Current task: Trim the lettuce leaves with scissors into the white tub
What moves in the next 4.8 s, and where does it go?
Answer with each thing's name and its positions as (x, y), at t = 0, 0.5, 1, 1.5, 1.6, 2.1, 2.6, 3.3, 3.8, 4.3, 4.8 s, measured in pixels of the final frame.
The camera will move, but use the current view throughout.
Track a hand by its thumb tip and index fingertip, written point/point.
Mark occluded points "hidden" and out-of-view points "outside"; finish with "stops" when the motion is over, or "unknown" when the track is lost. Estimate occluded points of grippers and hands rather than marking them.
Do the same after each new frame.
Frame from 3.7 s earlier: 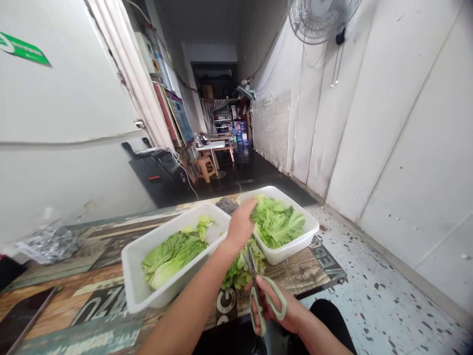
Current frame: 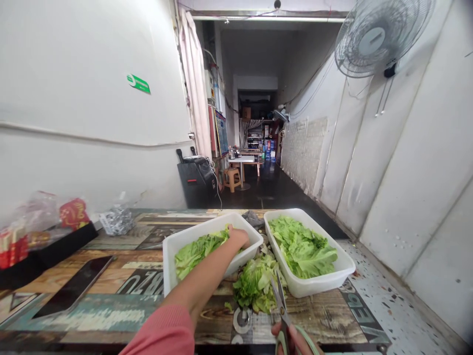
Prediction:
green-handled scissors: hidden (276, 316) (268, 308) (258, 302) (259, 301) (277, 294) (282, 299) (285, 311) (280, 314) (264, 302) (276, 286)
large pale-stemmed lettuce piece: hidden (224, 228) (212, 243) (224, 244) (230, 248) (255, 263) (246, 251) (311, 246) stops
broad light green lettuce leaf: hidden hidden hidden hidden hidden hidden hidden hidden (234, 245) (228, 228) (249, 248)

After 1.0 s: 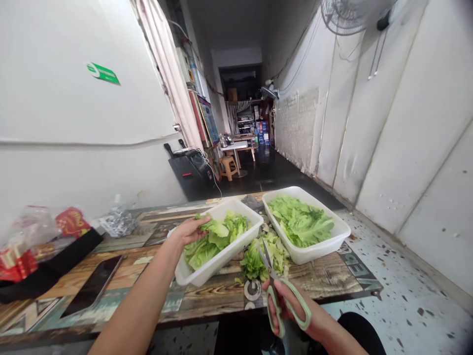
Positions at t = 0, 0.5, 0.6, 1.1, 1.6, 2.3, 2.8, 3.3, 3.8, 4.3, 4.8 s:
green-handled scissors: (273, 277) (263, 273) (264, 273) (280, 265) (285, 268) (289, 277) (285, 280) (269, 273) (279, 258) (286, 267) (290, 275)
large pale-stemmed lettuce piece: (215, 230) (226, 229) (231, 232) (257, 241) (248, 232) (309, 218) stops
broad light green lettuce leaf: hidden hidden hidden hidden hidden hidden (237, 228) (227, 214) (251, 229) (262, 193) (286, 205)
left hand: (213, 219)/(209, 218) (215, 229)/(210, 224) (222, 234)/(218, 229) (248, 241)/(245, 237) (238, 230)/(237, 223) (232, 215)/(233, 215) (244, 227)/(239, 222) (232, 215)/(228, 213) (262, 233)/(257, 227) (272, 204)/(270, 202) (258, 203)/(263, 202)
right hand: (274, 277)/(265, 288) (262, 275)/(255, 287) (263, 272)/(258, 288) (274, 260)/(272, 274) (286, 263)/(275, 278) (291, 276)/(281, 288) (291, 284)/(279, 292) (268, 272)/(261, 283) (273, 250)/(268, 263) (291, 264)/(274, 278) (294, 274)/(280, 284)

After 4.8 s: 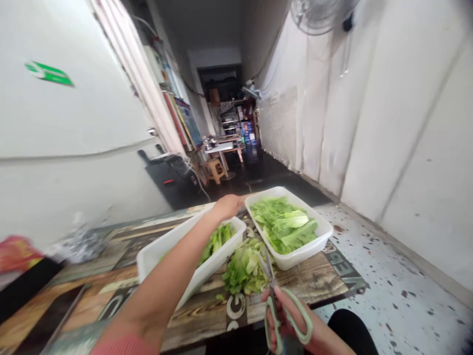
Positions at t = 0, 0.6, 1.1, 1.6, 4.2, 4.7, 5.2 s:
green-handled scissors: (273, 286) (258, 289) (254, 291) (241, 273) (279, 282) (263, 286) (249, 290)
pale green lettuce leaf: hidden (220, 236) (204, 229) (207, 229) hidden hidden hidden
green lettuce leaf: hidden hidden hidden hidden hidden (203, 238) (208, 220)
left hand: (239, 208)/(245, 206) (224, 241)/(218, 237) (207, 225)/(200, 224) (209, 230)/(208, 228) (257, 200)/(261, 196) (199, 249)/(201, 239) (202, 224)/(202, 221)
right hand: (276, 285)/(264, 297) (260, 294)/(251, 308) (255, 292)/(245, 308) (228, 279)/(233, 284) (286, 316)/(266, 296) unknown

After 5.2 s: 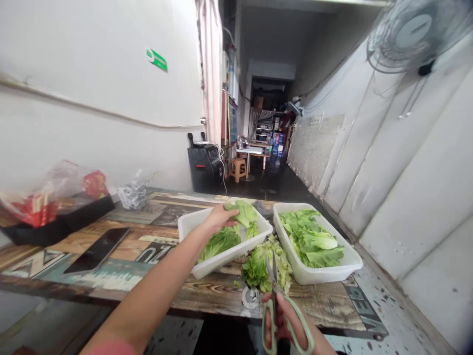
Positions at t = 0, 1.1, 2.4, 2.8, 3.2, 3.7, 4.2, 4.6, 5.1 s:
green-handled scissors: (275, 287) (292, 280) (285, 289) (279, 270) (274, 268) (284, 266) (290, 282) (297, 292) (280, 288)
green lettuce leaf: (243, 212) (270, 210) hidden hidden hidden hidden hidden hidden hidden
pale lettuce heart: hidden hidden (247, 213) (241, 218) (235, 224) (267, 242) (290, 213) (302, 223) (302, 223)
left hand: (238, 214)/(237, 212) (272, 212)/(269, 211) (252, 215)/(249, 212) unknown
right hand: (277, 290)/(262, 298) (296, 280)/(278, 290) (278, 308)/(271, 296) (273, 271)/(266, 277) (271, 269)/(264, 287) (281, 262)/(273, 276) (299, 281)/(277, 291) (302, 293)/(282, 302) (283, 291)/(265, 298)

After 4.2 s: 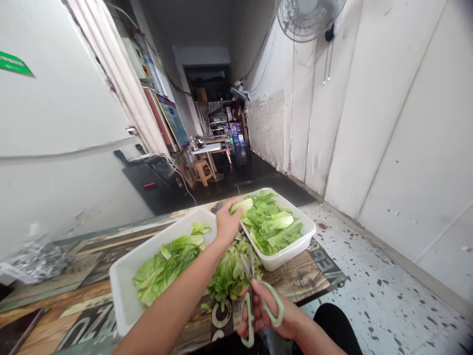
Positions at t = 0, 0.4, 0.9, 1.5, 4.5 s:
green-handled scissors: (251, 280) (258, 289) (238, 295) (238, 278) hidden
pale lettuce heart: (242, 206) (261, 211) stops
narrow lettuce leaf: hidden hidden (194, 232) (217, 243) hidden
left hand: (242, 208)/(242, 202) (238, 210)/(240, 202) (197, 242)/(193, 238) (225, 246)/(219, 249) (197, 229)/(199, 230)
right hand: (255, 278)/(243, 295) (259, 290)/(248, 305) (238, 300)/(228, 312) (227, 283)/(234, 290) unknown

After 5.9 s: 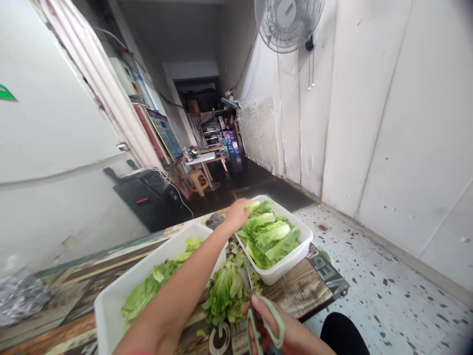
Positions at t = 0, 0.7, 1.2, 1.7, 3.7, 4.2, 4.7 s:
green-handled scissors: (252, 295) (240, 300) (230, 303) (235, 289) hidden (235, 290) (242, 284)
small yellowish lettuce leaf: hidden (189, 247) (200, 247) (222, 257) hidden hidden hidden
tiny pale lettuce piece: hidden hidden hidden hidden (192, 244) (218, 257) (225, 255)
left hand: (249, 212)/(253, 206) (185, 262)/(187, 254) (196, 245)/(199, 241) (222, 257)/(217, 256) (192, 249)/(187, 246) (212, 263)/(215, 262) (219, 264)/(219, 263)

